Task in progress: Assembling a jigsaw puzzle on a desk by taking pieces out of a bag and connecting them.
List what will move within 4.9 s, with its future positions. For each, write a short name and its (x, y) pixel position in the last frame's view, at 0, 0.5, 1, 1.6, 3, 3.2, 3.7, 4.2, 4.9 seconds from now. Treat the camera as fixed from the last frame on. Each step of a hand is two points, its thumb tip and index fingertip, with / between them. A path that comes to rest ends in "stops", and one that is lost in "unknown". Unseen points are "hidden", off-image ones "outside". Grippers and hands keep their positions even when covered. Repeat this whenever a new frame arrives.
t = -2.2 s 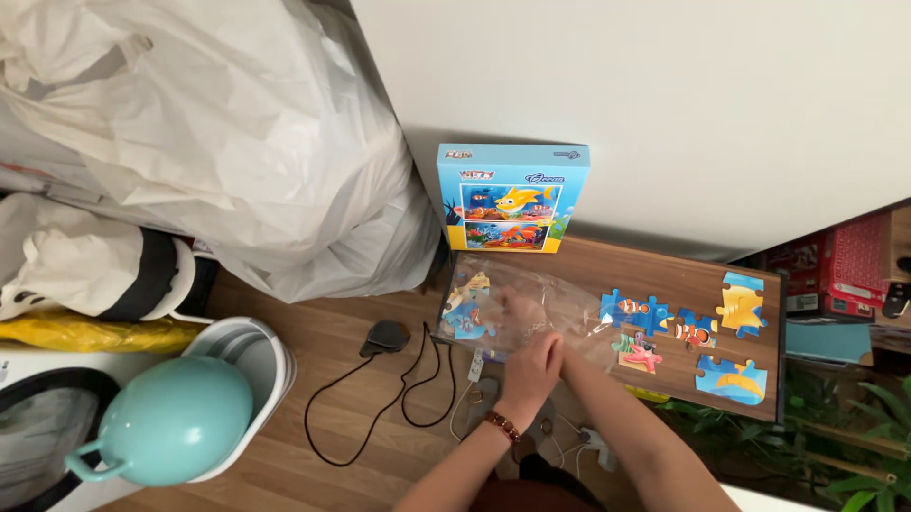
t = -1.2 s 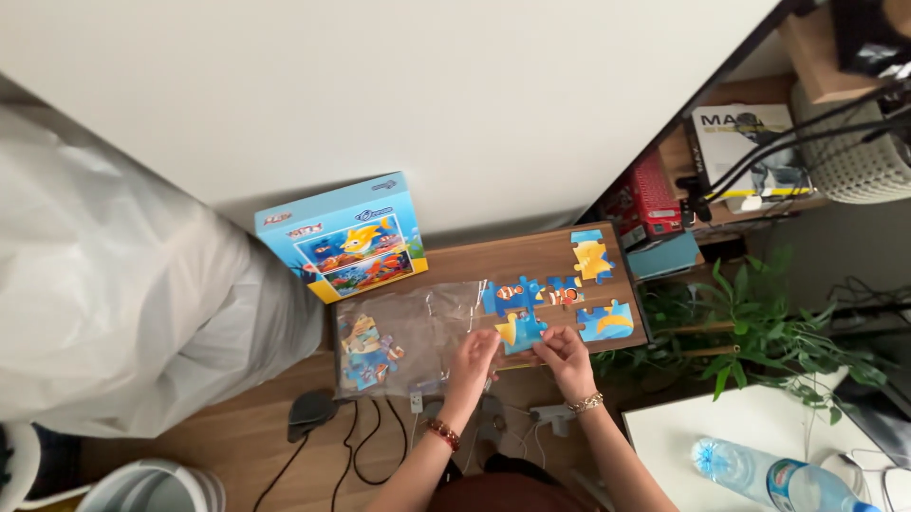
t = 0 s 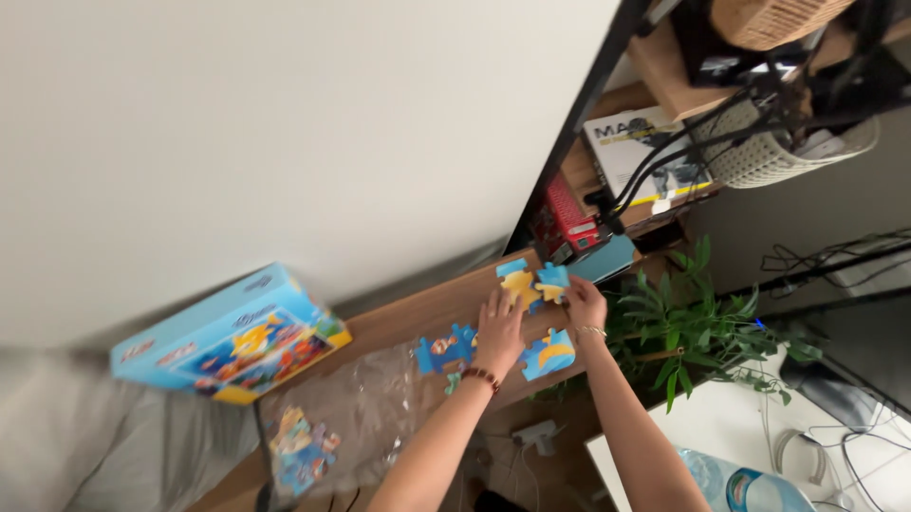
light blue puzzle piece with yellow fin: (551, 282) (536, 266) (532, 269) (548, 280) (542, 285) stops
yellow fish puzzle piece with blue edge: (518, 283) (515, 278) (511, 280) (506, 281) (499, 289) stops
left hand: (518, 324)/(518, 295) (536, 320)/(522, 285) (534, 317)/(519, 282) (526, 320)/(514, 285) (475, 387)/(464, 355) (442, 408)/(421, 370) (435, 414)/(432, 404) (416, 424)/(401, 412) (409, 433)/(405, 441)
right hand: (569, 288)/(572, 276) (551, 267)/(552, 260) (547, 273)/(553, 268) (563, 285)/(564, 282) (528, 315)/(538, 287) (526, 318)/(536, 290) (435, 401)/(448, 378) (448, 398)/(444, 390) (441, 412)/(434, 395)

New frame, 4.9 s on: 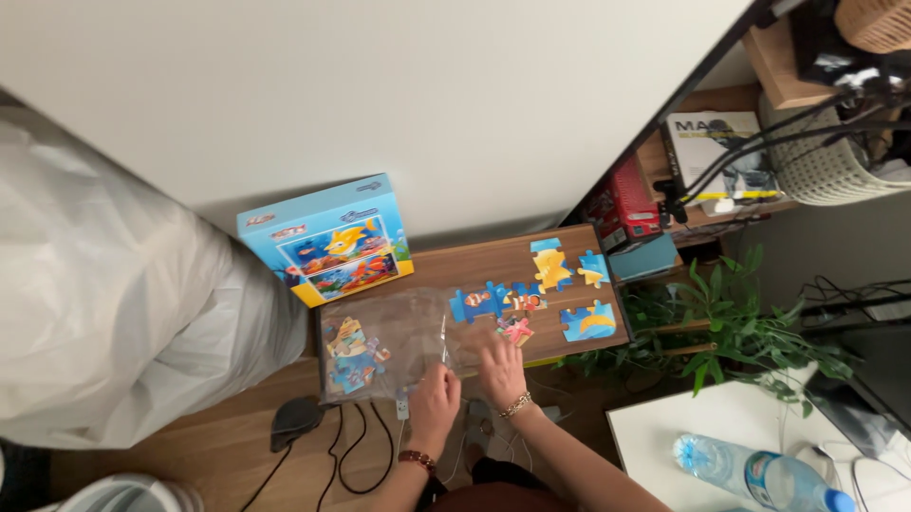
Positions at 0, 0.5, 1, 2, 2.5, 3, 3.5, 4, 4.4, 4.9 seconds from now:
light blue puzzle piece with yellow fin: (592, 269) (592, 269) (592, 269) (592, 269) (592, 269) (592, 269) (603, 262) (602, 259) (594, 240) (583, 237)
left hand: (452, 373)/(447, 379) (451, 382)/(445, 385) (452, 388)/(445, 390) (440, 400)/(436, 400) (447, 388)/(442, 388) (493, 359)/(486, 361) (512, 354)/(516, 357) (506, 346)/(509, 350) (509, 337)/(512, 342) (506, 337)/(508, 343)
right hand: (483, 362)/(481, 344) (414, 351)/(411, 327) (379, 373)/(387, 350) (357, 378)/(358, 335) (378, 349)/(386, 347) (526, 342)/(522, 328) (595, 280)/(617, 272) (593, 275)/(621, 263) (606, 241)/(610, 230) (592, 229)/(594, 220)

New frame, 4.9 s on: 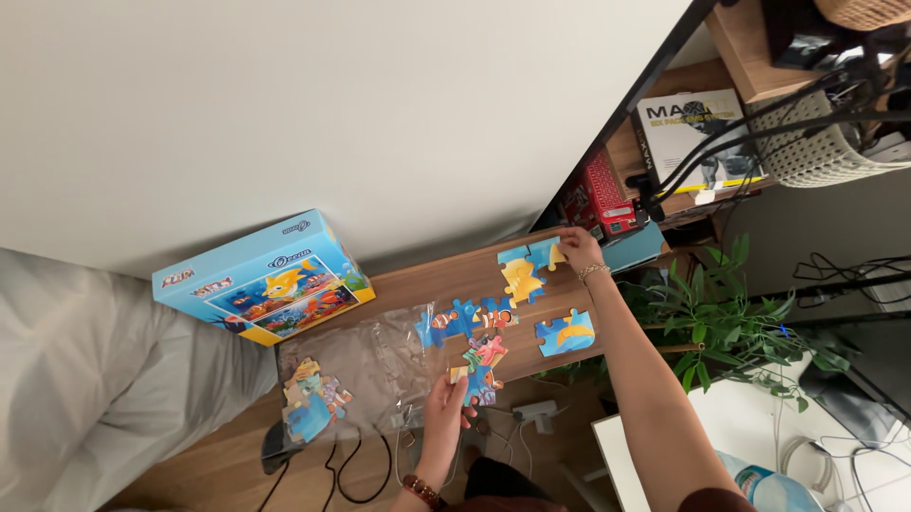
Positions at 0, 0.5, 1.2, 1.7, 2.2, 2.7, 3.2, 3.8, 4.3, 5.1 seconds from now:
light blue puzzle piece with yellow fin: (548, 253) (548, 251) (485, 265) (481, 274) (483, 271) (477, 272) (476, 271) (476, 270) (478, 267) (484, 267)
blue puzzle piece with purple fish and cream tab: (477, 385) (475, 385) (481, 387) (470, 391) (468, 394) (470, 394) (470, 394) (472, 394) (478, 366) (482, 333)
left hand: (463, 379)/(468, 383) (460, 379)/(466, 384) (467, 380)/(471, 383) (455, 384)/(463, 387) (453, 388)/(461, 390) (454, 388)/(461, 389) (454, 387)/(460, 389) (456, 388)/(462, 391) (454, 361)/(468, 365) (457, 334)/(470, 335)
right hand: (558, 244)/(560, 233) (561, 241)/(562, 230) (500, 258)/(498, 246) (494, 260)/(495, 255) (496, 257)/(496, 249) (480, 307)/(484, 281) (476, 307)/(482, 274) (474, 303)/(482, 265) (485, 291)/(486, 258) (511, 280)/(517, 272)

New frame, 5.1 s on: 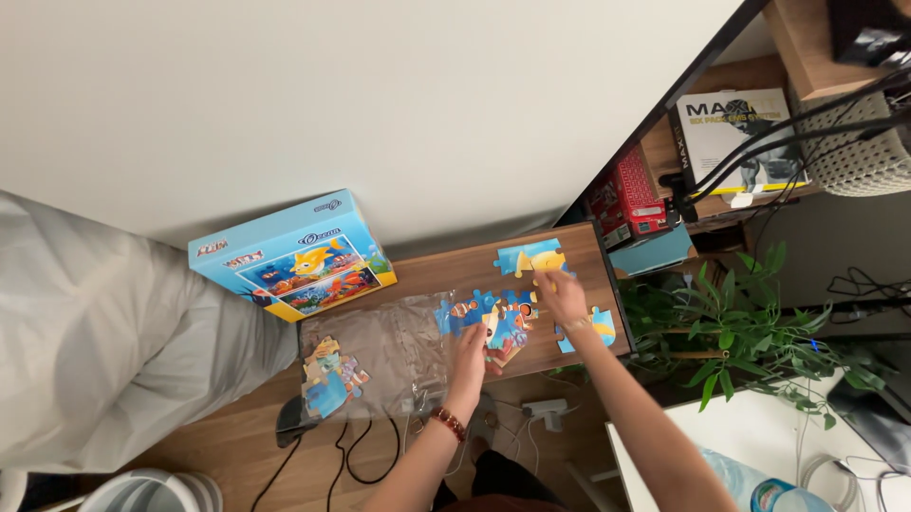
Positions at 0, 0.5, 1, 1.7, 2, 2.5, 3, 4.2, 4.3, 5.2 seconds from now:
blue puzzle piece with purple fish and cream tab: (505, 326) (572, 278) (568, 277) (571, 278) (573, 278) (575, 288) (575, 307) (502, 331) (501, 332) (499, 339)
pink starfish puzzle piece: (500, 356) (500, 356) (500, 356) (500, 356) (500, 356) (500, 356) (500, 356) (521, 358) stops
left hand: (481, 325)/(494, 327) (521, 286)/(516, 268) (530, 286)/(519, 257) (532, 290)/(522, 256) (533, 290)/(525, 256) (526, 281)/(529, 260) (518, 281)/(533, 258) (511, 388)/(522, 364) (509, 388)/(522, 367) (507, 392)/(520, 372)
right hand: (537, 275)/(544, 267) (578, 275)/(579, 280) (577, 273)/(576, 280) (580, 275)/(580, 284) (588, 275)/(582, 283) (596, 282)/(586, 288) (595, 298)/(587, 302) (515, 324)/(511, 312) (513, 328)/(510, 314) (510, 334)/(509, 317)

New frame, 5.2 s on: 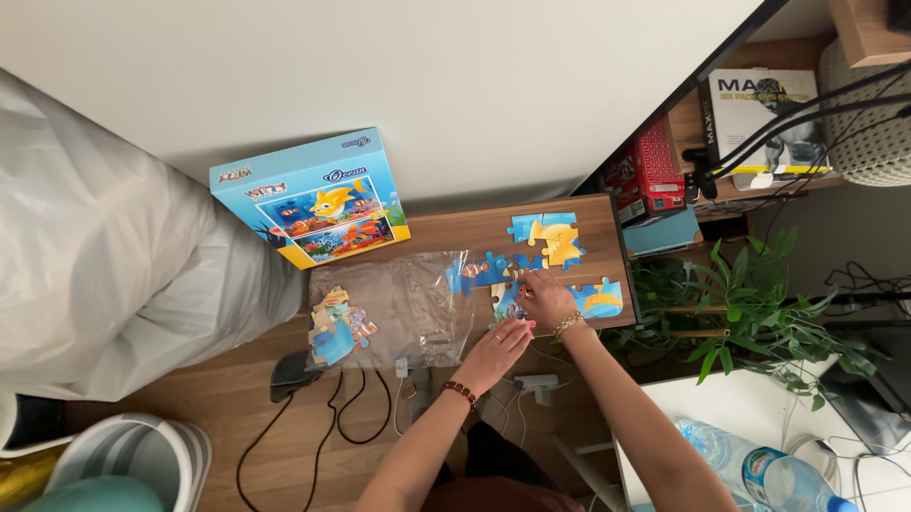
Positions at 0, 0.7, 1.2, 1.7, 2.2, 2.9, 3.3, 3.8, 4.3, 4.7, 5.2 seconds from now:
orange clownfish puzzle piece: (525, 266) (525, 266) (528, 271) (528, 283) (533, 292) (534, 294) (535, 283) (542, 280) stops
left hand: (513, 351)/(528, 332) (504, 345)/(518, 320) (504, 347)/(516, 324) (505, 346)/(514, 321) (506, 343)/(513, 319) (512, 334)/(516, 313) (511, 338)/(516, 316) (507, 352)/(505, 320) (510, 343)/(502, 313) (509, 335)/(503, 306) (512, 333)/(506, 307)
right hand: (519, 296)/(520, 279) (519, 304)/(520, 285) (538, 286)/(538, 272) (546, 303)/(535, 282) (550, 316)/(540, 298) (546, 316)/(540, 297) (548, 305)/(542, 286) (523, 331)/(518, 314) (529, 344)/(519, 321) stops

